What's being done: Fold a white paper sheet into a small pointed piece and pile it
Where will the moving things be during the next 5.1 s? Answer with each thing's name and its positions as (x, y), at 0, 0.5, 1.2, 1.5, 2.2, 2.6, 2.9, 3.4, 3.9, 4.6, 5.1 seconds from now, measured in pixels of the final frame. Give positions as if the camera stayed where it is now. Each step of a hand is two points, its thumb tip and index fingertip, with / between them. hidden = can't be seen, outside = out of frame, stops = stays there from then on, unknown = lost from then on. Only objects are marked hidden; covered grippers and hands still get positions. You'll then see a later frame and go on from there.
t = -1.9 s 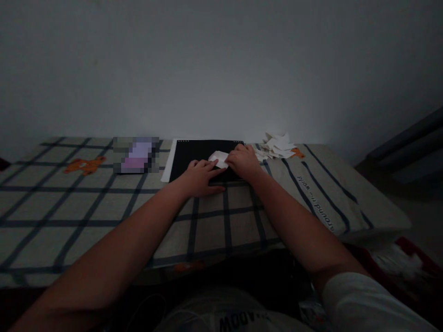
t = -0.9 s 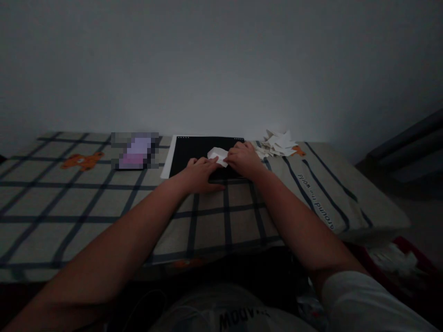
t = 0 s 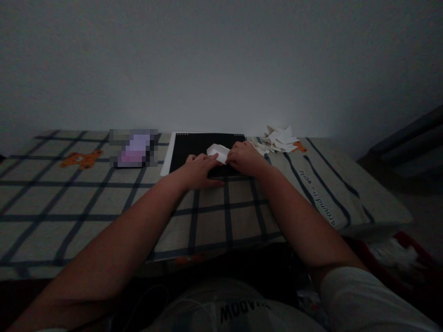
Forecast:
left hand: (222, 183)/(222, 164) (221, 181)/(220, 160) (225, 181)/(223, 160) (228, 176)/(220, 159) (229, 175)/(222, 158) (232, 177)/(223, 158) (232, 175)/(221, 159) (224, 176)/(224, 160) (220, 176)/(224, 161) (232, 171)/(225, 156) (233, 169)/(223, 155)
right hand: (231, 160)/(229, 163) (231, 162)/(228, 164) (227, 166)/(229, 166) (228, 161)/(226, 160) (225, 161)/(222, 159) (225, 160)/(223, 160) (234, 143)/(227, 140) (224, 154)/(218, 151) (224, 153)/(219, 149) (227, 153)/(227, 157) (228, 155)/(227, 157)

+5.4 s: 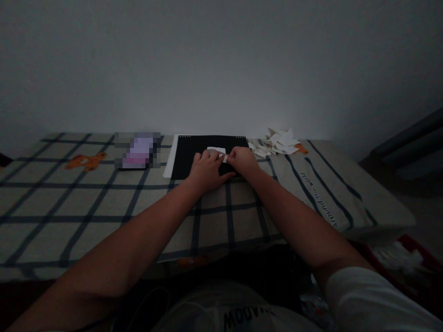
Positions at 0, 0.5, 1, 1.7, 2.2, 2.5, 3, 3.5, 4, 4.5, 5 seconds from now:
left hand: (235, 173)/(225, 158) (233, 174)/(224, 158) (230, 177)/(221, 162) (226, 174)/(220, 160) (218, 167)/(220, 164) (217, 168)/(220, 167) (217, 168)/(218, 167) (215, 165)/(216, 159) (217, 166)/(218, 161) (220, 173)/(218, 161) (217, 169)/(219, 162)
right hand: (229, 157)/(230, 159) (231, 155)/(231, 158) (229, 158)/(231, 160) (224, 161)/(225, 162) (225, 159)/(223, 159) (222, 161)/(217, 151) (221, 164)/(216, 154) (221, 165)/(215, 156) (218, 166)/(214, 156) (217, 172)/(214, 156) (217, 166)/(214, 156)

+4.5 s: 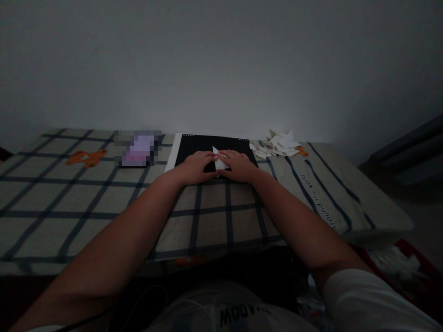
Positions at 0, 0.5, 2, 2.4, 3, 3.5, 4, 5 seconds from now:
left hand: (220, 173)/(218, 161) (217, 169)/(219, 162) (217, 171)/(214, 165) (211, 165)/(217, 164) (211, 166)/(219, 163) (213, 165)/(213, 160) (213, 164)/(213, 161) (215, 162)/(214, 160)
right hand: (217, 172)/(215, 156) (218, 166)/(215, 156) (223, 165)/(217, 162) (224, 164)/(218, 166) (225, 160)/(221, 158) (224, 163)/(221, 157) (225, 161)/(224, 160) (233, 159)/(231, 161)

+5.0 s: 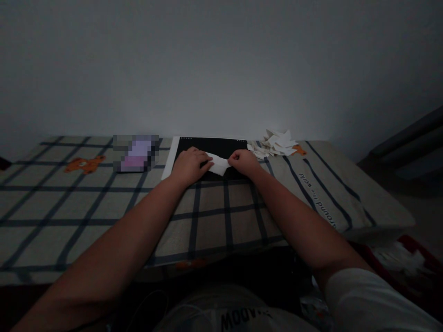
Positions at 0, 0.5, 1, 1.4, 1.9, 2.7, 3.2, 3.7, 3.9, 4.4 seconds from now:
right hand: (231, 161)/(229, 162) (220, 168)/(221, 168) (219, 169)/(211, 163) (219, 169)/(212, 168) (217, 173)/(215, 174) (218, 168)/(214, 168) (218, 168)/(214, 168) (219, 170)/(213, 163) (220, 174)/(214, 164) (222, 181)/(213, 166)

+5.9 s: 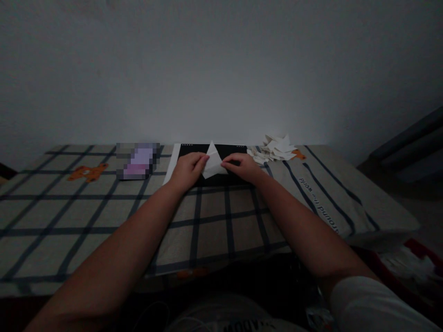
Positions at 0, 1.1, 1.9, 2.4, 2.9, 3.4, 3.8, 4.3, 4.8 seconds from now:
white folded paper sheet: (213, 161) (217, 170) (219, 169) (218, 166) (218, 167) stops
left hand: (207, 157)/(209, 160) (216, 175)/(220, 173) (210, 171)/(216, 170) (213, 169)/(214, 168) (213, 174)/(216, 171) (212, 174)/(215, 172) (214, 176)/(213, 172) (213, 176)/(215, 169) (213, 172)/(214, 163)
right hand: (221, 165)/(220, 165) (224, 168)/(220, 166) (224, 170)/(217, 163) (226, 169)/(222, 165) (225, 171)/(221, 167) (226, 176)/(221, 169) (225, 176)/(221, 172) (227, 171)/(226, 174) (224, 170)/(222, 173)

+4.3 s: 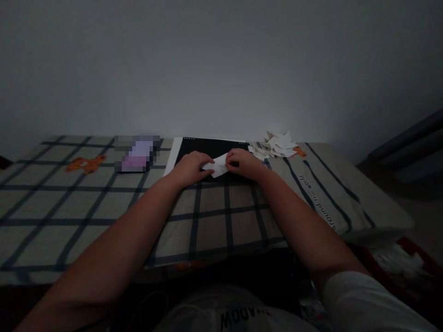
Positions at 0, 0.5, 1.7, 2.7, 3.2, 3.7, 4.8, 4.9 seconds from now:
left hand: (213, 171)/(214, 164) (212, 167)/(214, 158) (215, 168)/(216, 146) (220, 166)/(217, 148) (217, 168)/(216, 150) (218, 167)/(215, 150) (216, 163)/(213, 149) (217, 163)/(212, 147)
right hand: (226, 166)/(226, 170) (223, 165)/(222, 168) (225, 158)/(222, 162) (225, 156)/(222, 157) (221, 160)/(219, 161) (221, 162)/(219, 162) (219, 161)/(220, 146) (217, 162)/(219, 146)

